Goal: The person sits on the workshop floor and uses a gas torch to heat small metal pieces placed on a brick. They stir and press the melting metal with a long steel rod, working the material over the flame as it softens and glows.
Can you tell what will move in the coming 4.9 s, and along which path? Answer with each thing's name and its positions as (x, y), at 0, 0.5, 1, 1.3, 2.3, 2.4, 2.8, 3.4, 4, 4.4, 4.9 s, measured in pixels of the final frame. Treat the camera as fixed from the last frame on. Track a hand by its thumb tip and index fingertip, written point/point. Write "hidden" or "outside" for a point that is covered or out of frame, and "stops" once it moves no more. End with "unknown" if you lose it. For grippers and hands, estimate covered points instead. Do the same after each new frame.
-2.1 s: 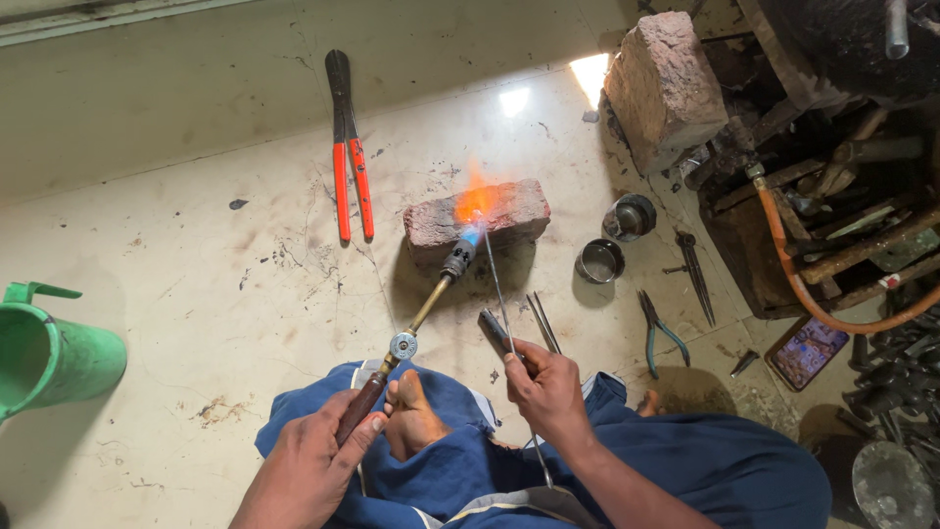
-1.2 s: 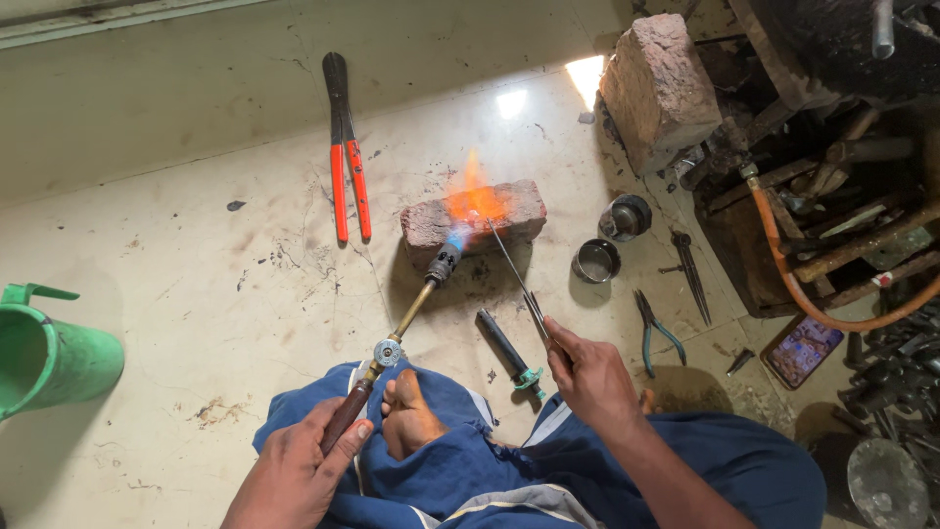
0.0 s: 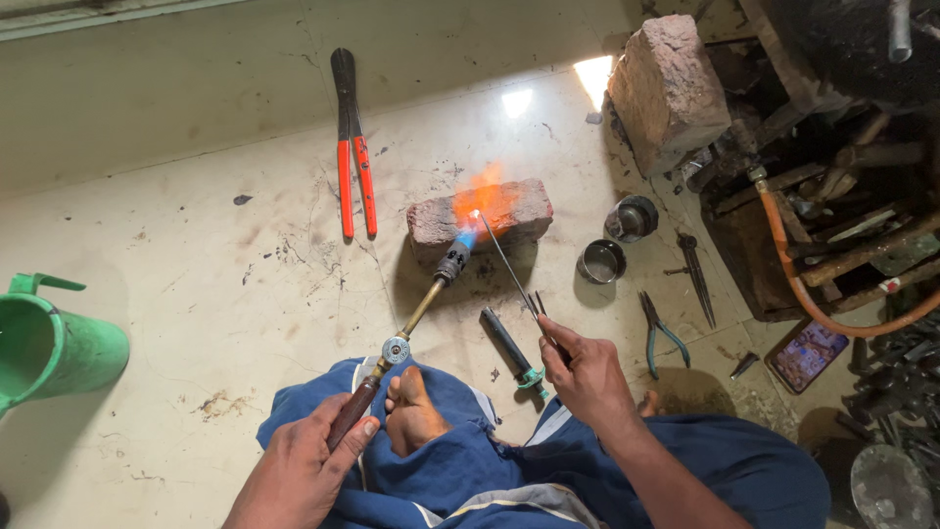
gas torch with wooden handle: (405, 331) (406, 330) (407, 330) (402, 334) (350, 356) (345, 358) (347, 354) (364, 353) (371, 351) stops
long steel rod with looped end: (540, 323) (540, 323) (539, 333) (531, 340) (558, 404) stops
small steel cup: (633, 219) (633, 219) (633, 219) (633, 219) (633, 219) (633, 219) (644, 244) (595, 334) stops
left hand: (376, 415)/(357, 411) (377, 414)/(358, 412) (378, 415)/(357, 405) (374, 418)/(354, 411) (343, 421)/(322, 391) (348, 412)/(327, 383) (349, 422)/(327, 394) (336, 449)/(313, 419) (341, 445)/(320, 420) (337, 446)/(317, 418) (342, 443)/(326, 414)
right hand: (543, 344)/(541, 316) (544, 347)/(542, 320) (541, 350)/(540, 323) (535, 354)/(532, 327) (652, 223)/(648, 236) (639, 215)/(644, 223) (664, 250)/(675, 239) (611, 320)/(598, 310) (650, 310)/(646, 291) (663, 370)/(665, 362) (645, 382)/(647, 385)

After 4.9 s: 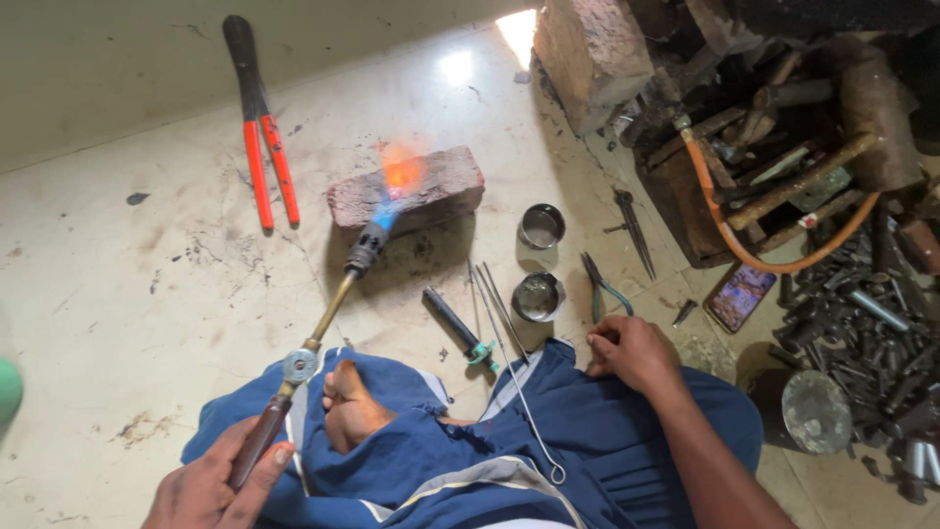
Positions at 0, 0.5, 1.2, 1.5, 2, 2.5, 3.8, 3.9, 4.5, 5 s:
gas torch with wooden handle: (313, 342) (337, 326) (330, 319) (331, 317) (329, 316) (330, 321) stops
long steel rod with looped end: (511, 375) (502, 370) (522, 259) (516, 253) stops
left hand: (287, 448)/(269, 419) (315, 421)/(297, 414) (312, 410)/(296, 412) (312, 406)/(298, 403) (310, 408)/(296, 407) (310, 415)/(296, 407) (304, 421)/(289, 409) stops
right hand: (595, 340)/(597, 343) (509, 377)/(513, 346) (555, 279)/(542, 260) (547, 270)/(537, 254) (546, 273)/(535, 256) (548, 279)/(536, 259) (545, 271)/(534, 255) stops

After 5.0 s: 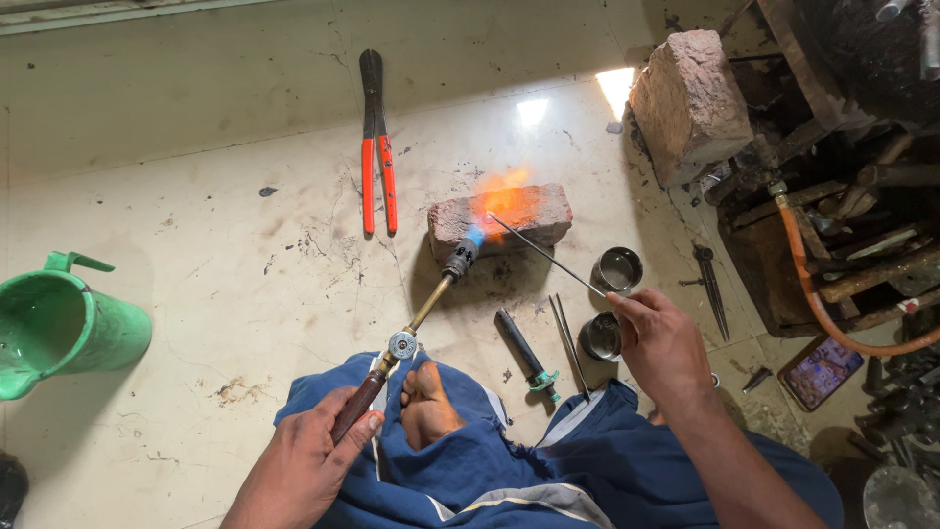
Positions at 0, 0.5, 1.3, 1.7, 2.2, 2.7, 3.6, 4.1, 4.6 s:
long steel rod with looped end: (596, 291) (610, 287) (599, 283) (602, 283) (597, 285) (597, 288) (601, 297) (604, 309) (603, 286)
right hand: (620, 312)/(610, 295) (634, 310)/(624, 295) (619, 301)/(610, 289) (623, 303)/(612, 292) (617, 303)/(608, 292) (621, 308)/(611, 295) (624, 319)/(614, 305) (623, 328)/(614, 315) (625, 308)/(616, 294)

